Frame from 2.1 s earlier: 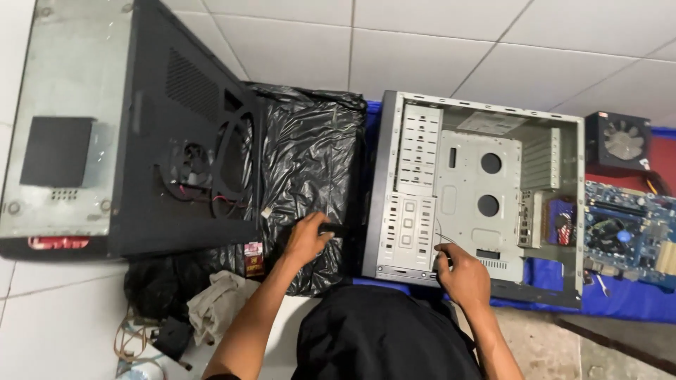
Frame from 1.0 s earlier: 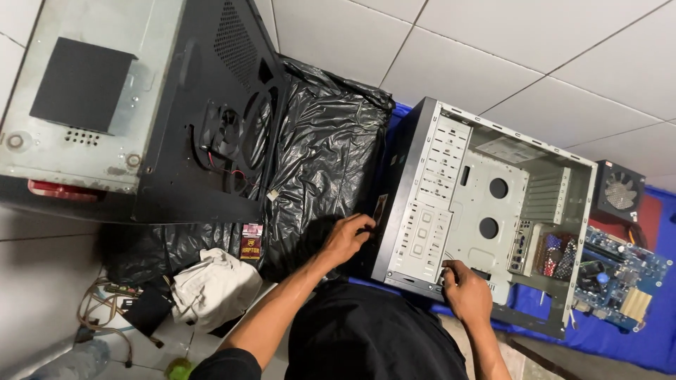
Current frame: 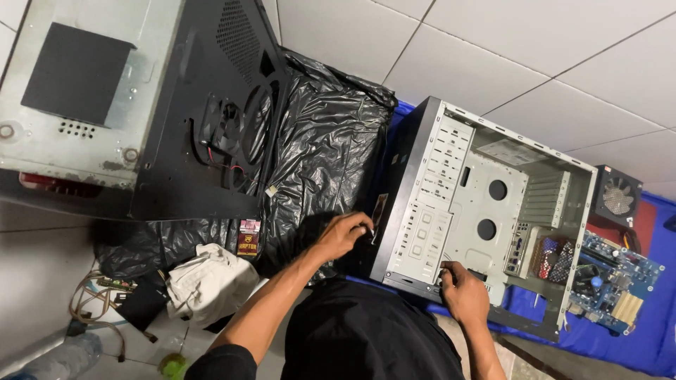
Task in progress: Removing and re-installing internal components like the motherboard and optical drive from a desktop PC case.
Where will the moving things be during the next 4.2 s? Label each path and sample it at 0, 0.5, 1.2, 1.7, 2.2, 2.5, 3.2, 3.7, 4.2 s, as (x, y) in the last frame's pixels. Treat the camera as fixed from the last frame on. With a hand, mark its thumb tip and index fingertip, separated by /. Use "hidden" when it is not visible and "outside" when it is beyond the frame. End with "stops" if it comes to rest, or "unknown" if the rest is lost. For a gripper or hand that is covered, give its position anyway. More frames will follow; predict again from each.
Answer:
left hand: (363, 230)/(371, 228) (358, 232)/(367, 216) (364, 207)/(356, 196) (357, 244)/(364, 213) (361, 234)/(372, 217) (355, 241)/(365, 229) (349, 235)/(359, 217) (349, 239)/(361, 220) (362, 251)/(367, 227)
right hand: (448, 274)/(442, 268) (447, 272)/(441, 267) (378, 248)/(384, 232) (366, 250)/(368, 220) (403, 253)/(413, 224) (410, 265)/(418, 243) (409, 260)/(412, 246) (406, 258)/(410, 245) (376, 249)/(370, 235)

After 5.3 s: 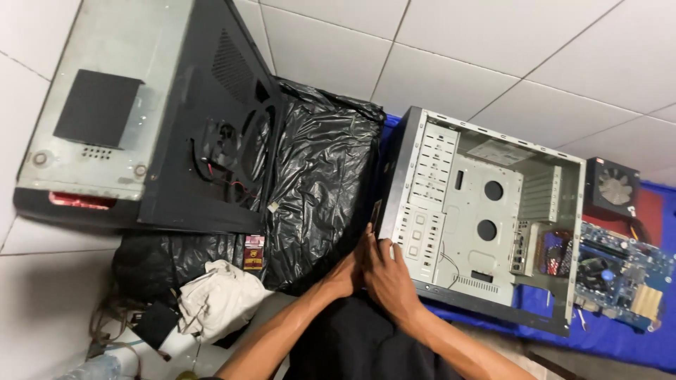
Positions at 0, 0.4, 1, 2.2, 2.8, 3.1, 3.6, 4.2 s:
thin front panel wires: (451, 268) (451, 268) (451, 268) (451, 268) (452, 258) (446, 247) (435, 238) (430, 245)
left hand: (379, 262)/(371, 228) (372, 232)/(376, 216) (379, 234)/(382, 220) (372, 235)/(375, 227) (365, 230)/(362, 222) (385, 226)/(376, 233) (380, 236)/(375, 229) (396, 247)/(374, 232)
right hand: (371, 267)/(365, 238) (405, 266)/(403, 252) (388, 254)/(399, 238) (388, 255)/(400, 239) (459, 263)/(466, 251) (466, 224)/(442, 236) (455, 243)/(447, 247) (556, 266)/(589, 252)

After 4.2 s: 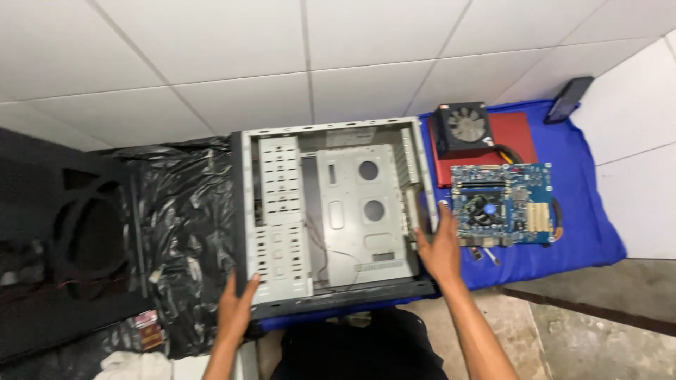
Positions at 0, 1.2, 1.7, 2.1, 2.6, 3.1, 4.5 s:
blue motherboard with CPU fan: (503, 205) (503, 205) (491, 208) (503, 201) (501, 192) (523, 188) (380, 205)
left hand: (255, 277)/(242, 266) (254, 271)/(228, 273) (263, 267)/(235, 269) (281, 262)/(248, 253) (334, 234)/(313, 212) (403, 227)/(399, 210) (334, 257)/(330, 214)
right hand: (417, 229)/(439, 205) (500, 234)/(499, 232) (519, 248)/(512, 242) (537, 233)/(530, 235) (541, 218)/(531, 221) (572, 218)/(568, 218) (482, 178)/(485, 149)

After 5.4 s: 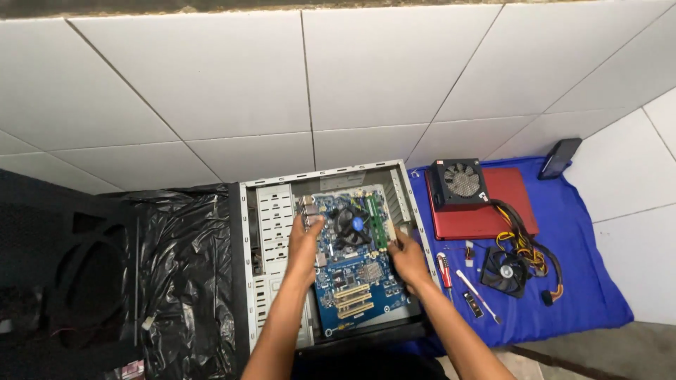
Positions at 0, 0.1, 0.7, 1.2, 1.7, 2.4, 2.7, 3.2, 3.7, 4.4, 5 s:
blue motherboard with CPU fan: (354, 262) (356, 260) (356, 243) (354, 242) (358, 238) stops
thin front panel wires: hidden hidden hidden hidden (338, 293) (344, 296) (347, 294) (353, 302) (350, 303) (348, 317) (334, 285)
left hand: (319, 220)/(310, 217) (325, 222)/(314, 220) (320, 217)/(312, 213) (320, 220)/(312, 219) (322, 233)/(308, 217) (317, 308)/(319, 304) (315, 312)/(320, 306) (322, 310)/(324, 310) (322, 307)/(321, 305) (315, 311)/(317, 314) (325, 277)/(326, 285)
right hand: (390, 244)/(393, 230) (389, 245)/(393, 233) (379, 240)/(388, 226) (367, 248)/(374, 229) (377, 301)/(371, 291) (379, 303)/(374, 294) (381, 297)/(376, 290) (380, 297)/(376, 290) (377, 304)/(374, 295) (374, 313)/(371, 302) (352, 319)/(348, 308)

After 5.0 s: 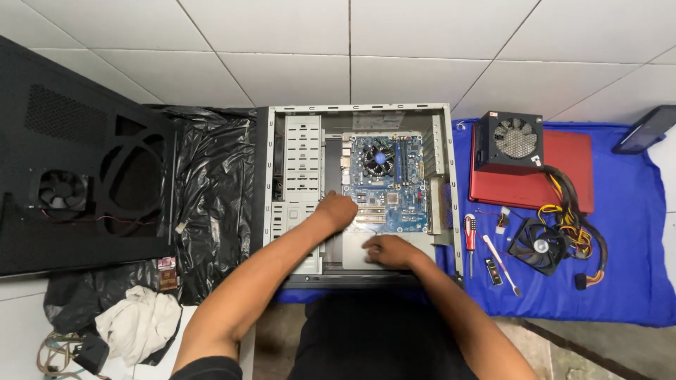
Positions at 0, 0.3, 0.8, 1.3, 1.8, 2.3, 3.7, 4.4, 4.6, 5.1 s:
thin front panel wires: (354, 224) (343, 227) (334, 216) (360, 239) (361, 220) (361, 220) (361, 220) (361, 220) (361, 220) (356, 215)
left hand: (346, 214)/(346, 223) (342, 218)/(342, 221) (343, 229)/(343, 231) (340, 234)/(342, 229) (251, 223)/(248, 236) (248, 251)/(241, 259) (249, 251)/(248, 254) (262, 245)/(265, 251) (259, 241)/(265, 248) (222, 233)/(227, 224)
right hand: (366, 258)/(364, 247) (329, 253)/(329, 259) (340, 250)/(340, 254) (330, 266)/(329, 266) (329, 258)/(324, 259) (345, 228)/(337, 232) (324, 270)/(316, 268) (339, 265)/(328, 256) (351, 254)/(343, 253) (354, 229)/(352, 227)

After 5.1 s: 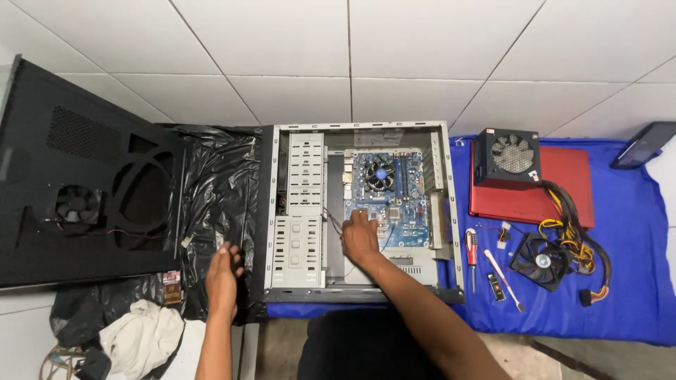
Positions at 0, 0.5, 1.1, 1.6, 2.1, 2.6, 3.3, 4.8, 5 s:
blue motherboard with CPU fan: (387, 198) (387, 198) (387, 198) (385, 203) (386, 199) (394, 196) (413, 188) (379, 180) (378, 193)
thin front panel wires: (354, 232) (352, 236) (365, 256) stops
left hand: (223, 250)/(228, 241) (350, 254)/(362, 242) (363, 233)/(355, 233) (353, 182)/(343, 182) (351, 186)/(344, 175) (374, 175)/(363, 165) (399, 186)/(414, 168) (346, 185)/(345, 191) (348, 194)/(345, 204)
right hand: (352, 247)/(350, 244) (372, 247)/(368, 249) (387, 275)/(382, 276) (390, 268)/(390, 262) (390, 269)/(390, 259) (395, 262)/(392, 256) (402, 209)/(433, 145) (415, 229)/(428, 216) (416, 237)/(430, 227)

